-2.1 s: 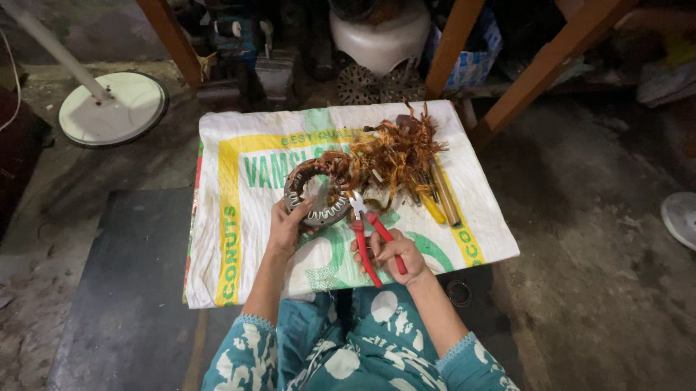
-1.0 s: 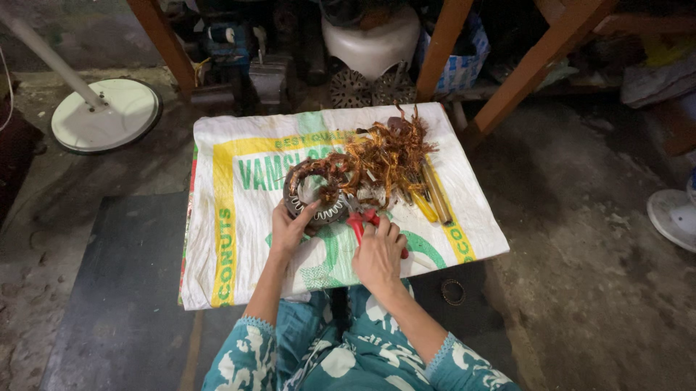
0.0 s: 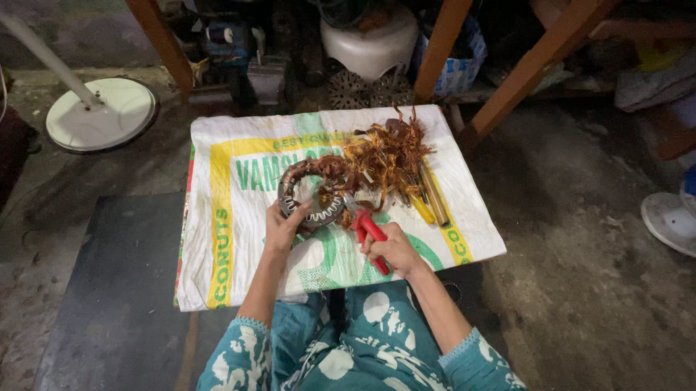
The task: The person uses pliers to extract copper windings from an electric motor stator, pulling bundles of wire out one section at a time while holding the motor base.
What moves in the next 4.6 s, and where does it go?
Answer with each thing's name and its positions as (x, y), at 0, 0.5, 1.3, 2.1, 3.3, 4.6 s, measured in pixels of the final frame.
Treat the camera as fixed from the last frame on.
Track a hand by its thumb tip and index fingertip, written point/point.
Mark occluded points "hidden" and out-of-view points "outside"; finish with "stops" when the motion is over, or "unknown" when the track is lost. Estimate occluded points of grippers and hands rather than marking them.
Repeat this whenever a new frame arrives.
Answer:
red-handled pliers: (365, 228) (361, 231) (376, 218) (366, 224) (364, 230) (360, 229)
right hand: (372, 251)/(368, 251) (377, 256)/(370, 256) (391, 248)/(391, 229) (369, 255)/(376, 234) (377, 259)/(372, 255) (372, 260)/(375, 247)

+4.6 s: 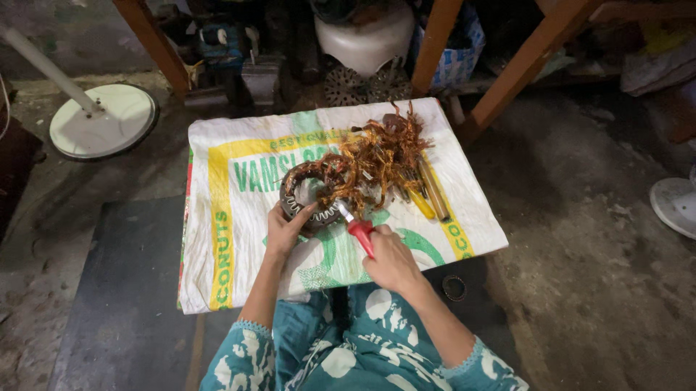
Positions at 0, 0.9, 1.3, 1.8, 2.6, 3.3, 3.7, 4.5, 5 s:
red-handled pliers: (359, 228) (363, 225) (365, 219) (362, 219) (396, 194) (395, 203) (392, 221) (369, 200) (369, 218)
left hand: (313, 207)/(309, 203) (314, 208)/(308, 205) (315, 211)/(308, 204) (314, 212)/(308, 206) (309, 208)/(308, 205) (303, 206)/(302, 200) (286, 202)/(292, 196) (295, 202)/(297, 196) (302, 206)/(298, 197)
right hand: (371, 258)/(375, 246) (369, 253)/(375, 240) (373, 242)/(378, 230) (378, 239)/(374, 229) (395, 218)/(387, 210) (398, 222)/(387, 213) (404, 241)/(386, 223) (375, 210)/(366, 206) (380, 243)/(380, 229)

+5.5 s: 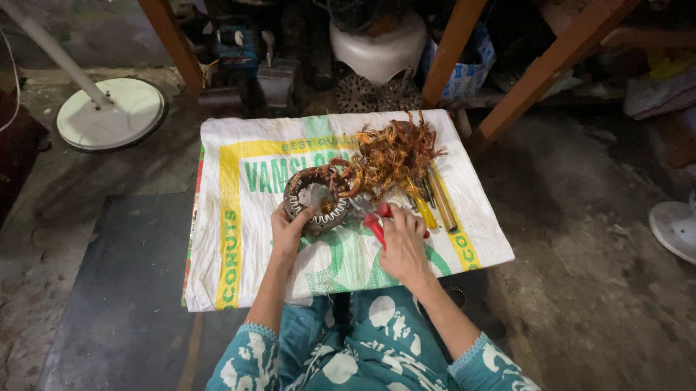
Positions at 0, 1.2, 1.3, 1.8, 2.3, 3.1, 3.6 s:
red-handled pliers: (376, 218) (371, 235) (367, 234) (375, 237) (377, 236) (374, 222) (370, 223)
right hand: (388, 246)/(388, 223) (387, 268)/(381, 265) (387, 267)/(379, 266) (379, 260)/(364, 250) (388, 265)/(389, 246) (384, 241)/(385, 227) (387, 248)/(384, 237)

